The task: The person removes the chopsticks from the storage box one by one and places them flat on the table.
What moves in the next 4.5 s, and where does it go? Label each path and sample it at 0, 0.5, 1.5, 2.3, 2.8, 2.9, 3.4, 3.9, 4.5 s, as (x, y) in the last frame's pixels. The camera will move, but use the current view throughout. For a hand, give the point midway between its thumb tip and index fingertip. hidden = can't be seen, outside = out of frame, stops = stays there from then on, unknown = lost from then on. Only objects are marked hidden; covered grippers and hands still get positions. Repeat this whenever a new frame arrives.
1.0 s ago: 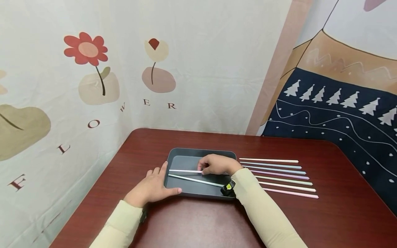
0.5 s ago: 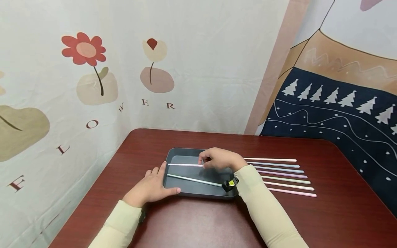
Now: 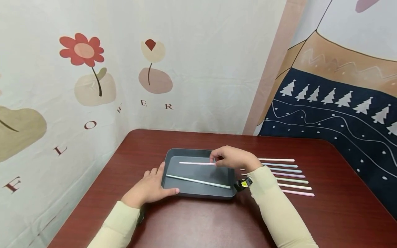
pink chopstick: (214, 164) (238, 168) (278, 189) (280, 194) stops
right hand: (208, 165) (233, 169) (272, 188) (273, 195) (273, 196) (273, 195) (256, 180) (216, 170) (197, 175)

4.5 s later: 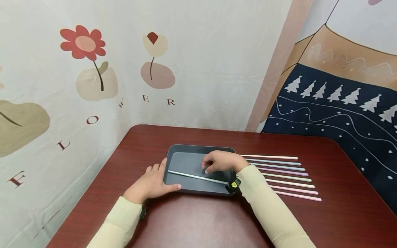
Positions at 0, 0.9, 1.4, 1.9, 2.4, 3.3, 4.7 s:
pale mint-green chopstick: (200, 178) (200, 176) (200, 174) (200, 170) (203, 165) (239, 169) (286, 198)
right hand: (200, 172) (194, 177) (193, 176) (195, 172) (199, 166) (235, 172) (281, 200)

